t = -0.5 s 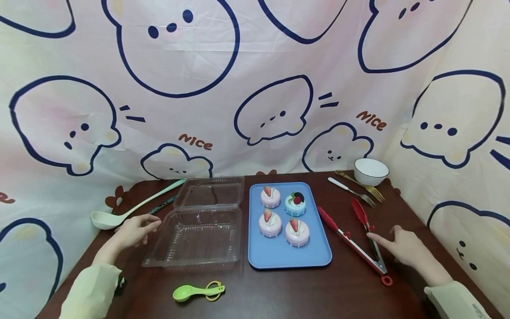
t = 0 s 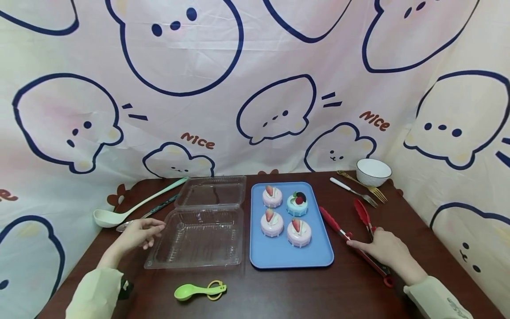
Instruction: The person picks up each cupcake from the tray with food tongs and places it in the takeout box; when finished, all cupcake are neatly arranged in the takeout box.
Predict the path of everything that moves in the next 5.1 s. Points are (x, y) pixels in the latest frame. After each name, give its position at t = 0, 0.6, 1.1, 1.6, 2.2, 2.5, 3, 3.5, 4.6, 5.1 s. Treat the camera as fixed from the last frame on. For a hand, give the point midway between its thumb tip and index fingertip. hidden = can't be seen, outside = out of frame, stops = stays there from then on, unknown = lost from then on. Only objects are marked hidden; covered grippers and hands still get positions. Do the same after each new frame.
red food tongs: (359, 237) (359, 237) (360, 234) (359, 225) (345, 238) (337, 247) stops
right hand: (358, 243) (358, 245) (361, 239) (362, 230) (350, 247) (343, 256) (340, 257) stops

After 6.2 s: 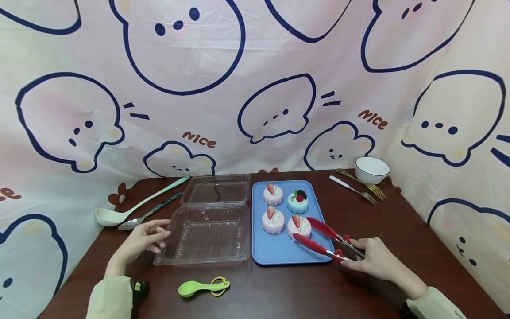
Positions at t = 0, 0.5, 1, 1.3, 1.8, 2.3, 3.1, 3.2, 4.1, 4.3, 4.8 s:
red food tongs: (335, 245) (334, 231) (271, 220) (233, 226) (220, 230) (216, 229) (217, 230) (217, 230) (253, 221) (284, 222) (298, 234)
pink strawberry cupcake: (299, 228) (297, 208) (234, 201) (196, 215) (189, 226) stops
right hand: (337, 252) (336, 243) (275, 230) (237, 233) (226, 240) (222, 242) (222, 244) (222, 244) (255, 226) (285, 230) (301, 242)

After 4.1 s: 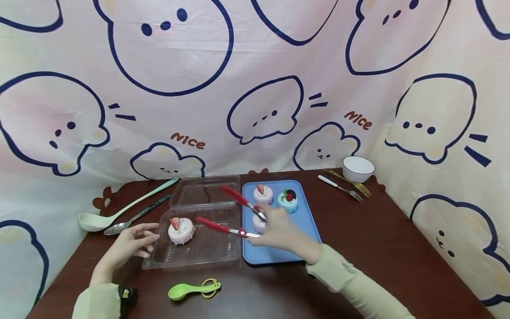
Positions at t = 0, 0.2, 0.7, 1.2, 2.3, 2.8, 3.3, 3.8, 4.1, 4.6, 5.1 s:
red food tongs: (244, 221) (274, 221) (288, 233) (291, 236) (253, 233) (226, 240) (223, 242) (222, 241) (222, 242) (223, 242) (227, 238)
pink strawberry cupcake: (260, 222) (260, 222) (260, 222) (260, 222) (217, 219) (191, 235) (191, 242) (192, 245) (192, 246) stops
right hand: (245, 226) (275, 229) (291, 240) (292, 243) (260, 246) (234, 250) (231, 249) (229, 249) (230, 249) (232, 248) (236, 245)

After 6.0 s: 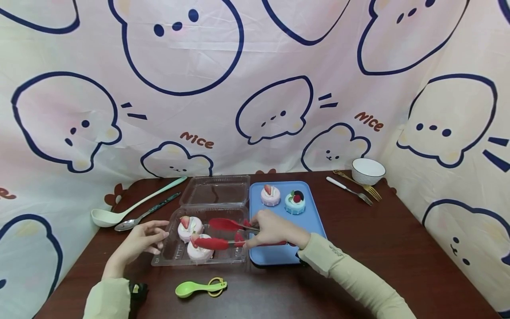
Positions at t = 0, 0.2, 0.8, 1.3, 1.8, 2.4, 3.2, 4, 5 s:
red food tongs: (235, 235) (251, 223) (311, 199) (318, 214) (318, 215) (318, 215) (319, 216) (307, 207) (250, 230)
blue cupcake with berry and cookie: (295, 203) (295, 203) (295, 203) (295, 203) (295, 203) (295, 203) (295, 203) (278, 189) (218, 219)
right hand: (244, 242) (257, 232) (312, 208) (321, 223) (319, 224) (320, 224) (319, 225) (306, 217) (252, 238)

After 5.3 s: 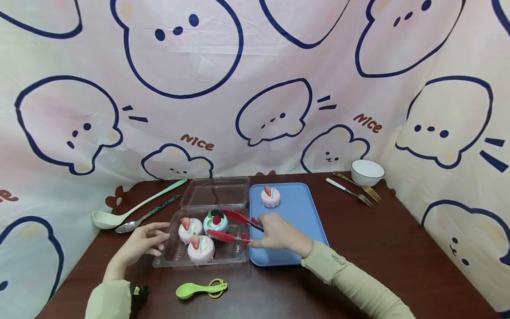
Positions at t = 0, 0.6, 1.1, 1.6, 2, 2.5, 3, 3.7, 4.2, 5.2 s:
red food tongs: (245, 230) (241, 228) (240, 229) (238, 230) (237, 230) (237, 230) (242, 226) (296, 208) (291, 205) (292, 205)
right hand: (249, 238) (247, 236) (243, 237) (241, 239) (241, 238) (241, 238) (248, 235) (298, 218) (292, 216) (294, 215)

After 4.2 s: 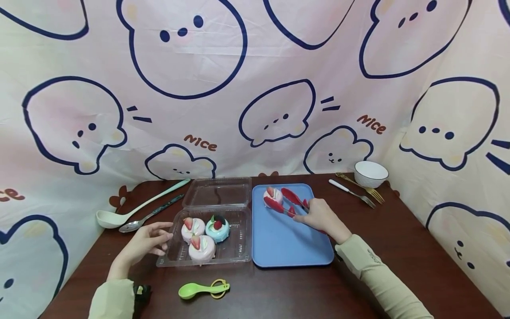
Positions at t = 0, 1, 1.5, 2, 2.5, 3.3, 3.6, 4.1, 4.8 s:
red food tongs: (293, 206) (295, 207) (291, 212) (270, 239) (266, 245) (260, 245) stops
pink strawberry cupcake: (273, 197) (273, 196) (255, 196) (232, 229) (230, 236) (227, 240) stops
right hand: (295, 217) (296, 217) (291, 219) (273, 247) (270, 253) (266, 253) stops

